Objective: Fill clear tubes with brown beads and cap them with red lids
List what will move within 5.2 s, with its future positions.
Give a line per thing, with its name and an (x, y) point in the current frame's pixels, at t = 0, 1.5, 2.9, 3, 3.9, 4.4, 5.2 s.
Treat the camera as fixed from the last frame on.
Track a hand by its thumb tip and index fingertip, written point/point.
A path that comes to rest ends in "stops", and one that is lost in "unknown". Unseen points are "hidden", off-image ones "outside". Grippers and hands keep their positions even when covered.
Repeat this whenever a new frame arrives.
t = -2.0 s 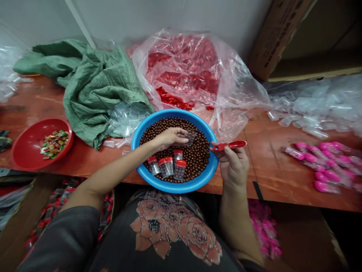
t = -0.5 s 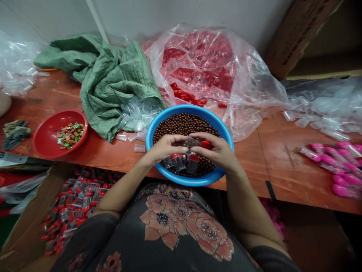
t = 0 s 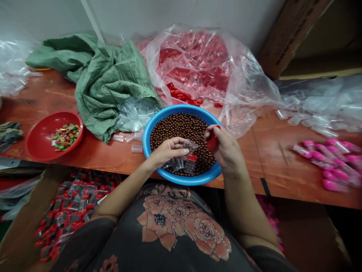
clear plastic tube: (190, 146) (187, 155) (190, 160) (191, 160) (191, 158) hidden hidden
red flip lid: (213, 139) (190, 146) (191, 151) (192, 153) (189, 148) hidden hidden
bunch of red-capped tubes: (183, 162) hidden hidden hidden (181, 159) (186, 156) (189, 154)
left hand: (190, 151)/(191, 145) (187, 137)/(195, 137) (190, 143)/(200, 144) (189, 143)/(201, 145) (171, 164)/(166, 151) (181, 169)/(185, 150) (185, 163)/(184, 158)
right hand: (215, 128)/(207, 129) (184, 161)/(189, 142) (182, 166)/(187, 145) (182, 167)/(187, 146) (189, 168)/(186, 150) (191, 165)/(182, 142) (187, 158)/(185, 142)

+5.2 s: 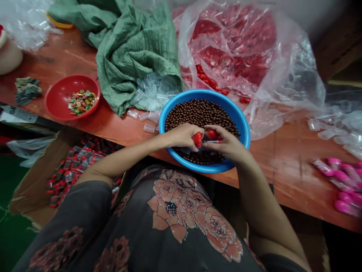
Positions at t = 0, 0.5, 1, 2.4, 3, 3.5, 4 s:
bunch of red-capped tubes: (204, 141) (193, 131) (140, 142) hidden hidden hidden hidden
bunch of empty clear tubes: (153, 93) (153, 93) (153, 93) (153, 93) (149, 96) (152, 87) (166, 66)
left hand: (198, 148)/(198, 143) (186, 134)/(184, 126) (130, 147)/(127, 138) (144, 118)/(141, 116) (156, 119)/(145, 103) (157, 100)/(149, 75) (170, 85)/(166, 44)
right hand: (202, 144)/(202, 127) (204, 134)/(204, 125) (154, 146)/(155, 134) (206, 141)/(201, 139) (164, 106)/(157, 83) (156, 98)/(153, 74) (169, 83)/(168, 45)

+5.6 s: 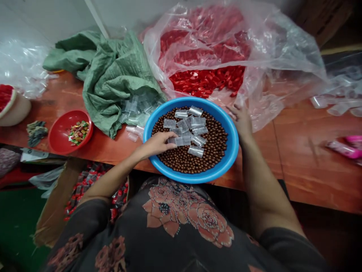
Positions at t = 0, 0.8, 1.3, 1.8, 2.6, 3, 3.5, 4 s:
clear plastic tube: (173, 141) (168, 154) (190, 153) (198, 156) (189, 143) (190, 145) (187, 147) (185, 156)
red flip lid: hidden hidden hidden (231, 106) (264, 122) (215, 132) (197, 143) (218, 136)
left hand: (176, 146)/(178, 140) (168, 153)/(168, 153) (188, 160)/(191, 157) (195, 161)/(198, 158) (190, 150)/(189, 141) (191, 152)/(189, 143) (184, 151)/(188, 143) (182, 158)/(188, 151)
right hand: (226, 110)/(225, 106) (234, 109)/(231, 100) (215, 110)/(213, 109) (230, 110)/(227, 111) (254, 125)/(267, 113) (219, 132)/(230, 124) (199, 149)/(199, 139) (216, 143)/(220, 132)

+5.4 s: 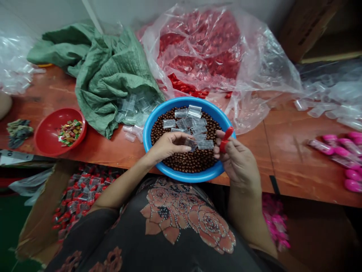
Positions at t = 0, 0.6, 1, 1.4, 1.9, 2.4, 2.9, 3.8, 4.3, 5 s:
clear plastic tube: (191, 144) (189, 147) (188, 148) (187, 153) (175, 150) (183, 158) (179, 154) (186, 158) (174, 160) (176, 155)
red flip lid: (226, 139) (219, 140) (195, 144) (191, 142) (183, 143) (190, 152) (188, 146) (186, 149) (180, 160) (185, 156)
left hand: (191, 150)/(195, 140) (188, 151)/(192, 142) (188, 152)/(193, 143) (186, 138)/(194, 142) (172, 133)/(184, 130) (180, 139)/(193, 137) (180, 135)/(192, 130) (184, 140)/(193, 142) (185, 164)/(187, 155) (173, 142)/(177, 138)
right hand: (225, 140)/(218, 134) (212, 139)/(219, 137) (195, 152)/(193, 142) (182, 159)/(188, 139) (198, 159)/(193, 158) (196, 145)/(194, 142) (193, 153)/(192, 151) (177, 166)/(180, 144) (237, 120)/(232, 118) (242, 125)/(245, 124)

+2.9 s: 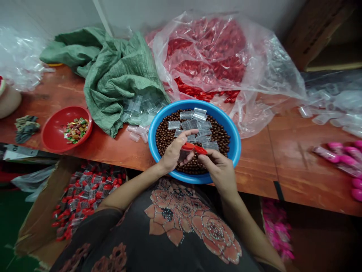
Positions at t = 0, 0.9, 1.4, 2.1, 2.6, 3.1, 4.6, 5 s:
clear plastic tube: (184, 154) (191, 159) (177, 161) (180, 156) (180, 156) (180, 156) hidden hidden
red flip lid: (193, 147) (191, 150) (184, 161) (189, 157) stops
clear plastic tube: hidden hidden hidden (179, 141) (195, 147) (202, 145) (194, 145) (196, 145)
red flip lid: hidden hidden hidden (243, 135) (256, 146) (261, 151) (198, 140) (200, 141)
left hand: (186, 135)/(198, 131) (190, 140)/(198, 143) (189, 165)/(191, 157) (177, 143)/(181, 139) (194, 152)/(195, 147) (199, 152)/(198, 143) (193, 150)/(197, 140) (194, 150)/(198, 140)
right hand: (198, 154)/(197, 152) (182, 166)/(186, 144) (241, 124)/(237, 122) (246, 129)/(249, 129) (271, 146)/(275, 146) (264, 149)/(262, 143) (205, 148)/(201, 141) (207, 150)/(204, 143)

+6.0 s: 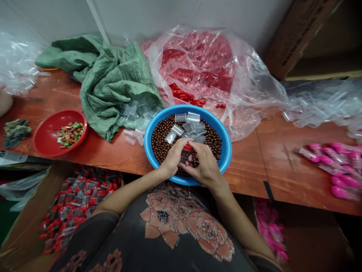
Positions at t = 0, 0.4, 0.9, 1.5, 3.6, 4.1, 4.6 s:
clear plastic tube: (186, 156) (183, 156) (187, 157) (188, 153) (188, 163) stops
red flip lid: (188, 147) (191, 147) (189, 149) (190, 145) (192, 156) stops
clear plastic tube: hidden hidden hidden hidden (201, 145) (199, 139) (186, 133)
left hand: (186, 139)/(195, 141) (183, 137)/(194, 136) (186, 136)/(199, 147) (192, 151)/(195, 137) (200, 150)/(201, 147) (197, 146)/(198, 138) (189, 142)/(189, 132)
right hand: (181, 162)/(187, 141) (187, 161)/(195, 144) (181, 164)/(191, 138) (185, 160)/(190, 140) (225, 122)/(225, 118) unknown

